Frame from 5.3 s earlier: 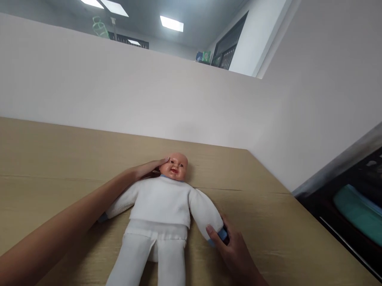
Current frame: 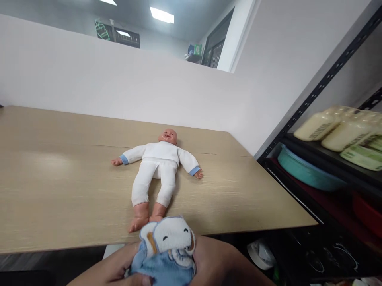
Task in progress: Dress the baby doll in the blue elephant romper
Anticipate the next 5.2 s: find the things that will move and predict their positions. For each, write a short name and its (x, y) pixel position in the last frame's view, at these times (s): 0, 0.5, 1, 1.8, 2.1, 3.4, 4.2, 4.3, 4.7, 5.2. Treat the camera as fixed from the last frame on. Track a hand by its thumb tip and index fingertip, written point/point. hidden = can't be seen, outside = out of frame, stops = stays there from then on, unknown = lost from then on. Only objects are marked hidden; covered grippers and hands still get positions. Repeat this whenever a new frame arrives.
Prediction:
blue elephant romper: (164, 256) (156, 250) (136, 241) (141, 218) (146, 208) (173, 207) (173, 206) (174, 209) (174, 223) (166, 221)
right hand: outside/(138, 252) (152, 266)/(146, 248) (146, 241)/(133, 226) (155, 220)/(148, 198) (157, 209)/(144, 197) (178, 222)/(174, 217) (180, 204)/(170, 205) (178, 216)/(172, 211) unknown

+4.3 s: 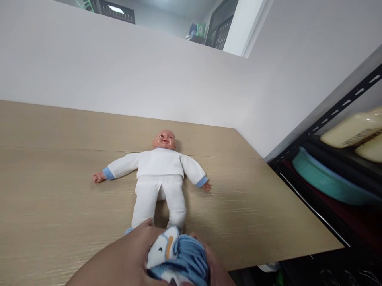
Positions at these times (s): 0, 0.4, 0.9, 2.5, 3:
blue elephant romper: (178, 258) (177, 261) (167, 253) (154, 208) (153, 194)
left hand: outside/(174, 262) (174, 275)/(174, 261) (156, 262)/(170, 231) unknown

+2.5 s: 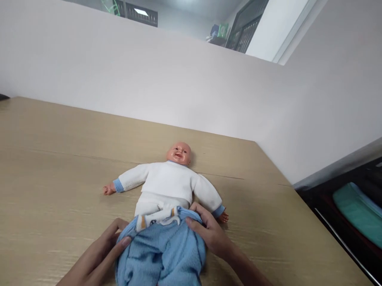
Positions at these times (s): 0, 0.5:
blue elephant romper: (162, 250) (162, 226)
right hand: (185, 220)/(190, 223) (187, 199)/(189, 201)

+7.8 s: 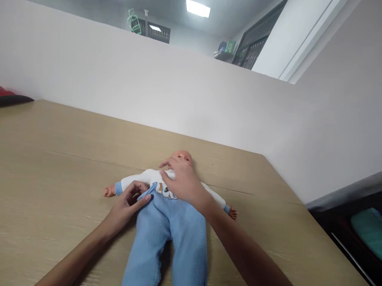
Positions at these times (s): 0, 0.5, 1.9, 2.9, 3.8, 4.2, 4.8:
baby doll in white clothes: (172, 192) (165, 189) (165, 193) (167, 193) (163, 194) (166, 199) (173, 205)
blue elephant romper: (170, 225) (167, 222) (152, 224) hidden (145, 227) (145, 227) (153, 233)
left hand: (151, 195)/(144, 195) (130, 193)/(134, 192) (149, 173)/(143, 178) (142, 182)/(144, 175) (129, 183)/(125, 180) (178, 180)/(178, 171) (187, 209)/(198, 211)
right hand: (163, 173)/(160, 170) (138, 180)/(134, 176) (143, 164)/(141, 177) unknown

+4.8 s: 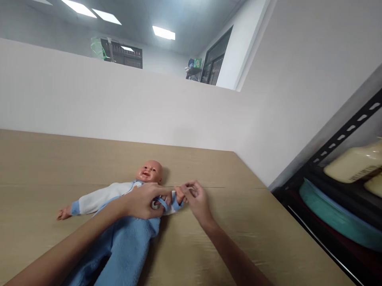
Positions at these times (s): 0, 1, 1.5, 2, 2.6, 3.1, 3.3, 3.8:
baby doll in white clothes: (136, 207) (136, 205) (139, 206) (138, 205) (138, 203) (151, 196) (154, 194) (154, 194)
blue elephant romper: (124, 242) (123, 237) (125, 237) (124, 237) (127, 231) (139, 213) stops
left hand: (157, 210)/(167, 210) (165, 205)/(166, 204) (164, 196)/(165, 195) (161, 191)/(163, 193) (153, 190)/(158, 191) (143, 184)/(147, 181) (131, 202)/(134, 201) (134, 191)/(134, 197)
right hand: (181, 188)/(183, 191) (170, 211)/(170, 213) (170, 201)/(171, 208) (166, 191)/(166, 194) (171, 218)/(166, 195) (190, 196)/(182, 189) (187, 194)/(182, 187) (175, 186)/(174, 192)

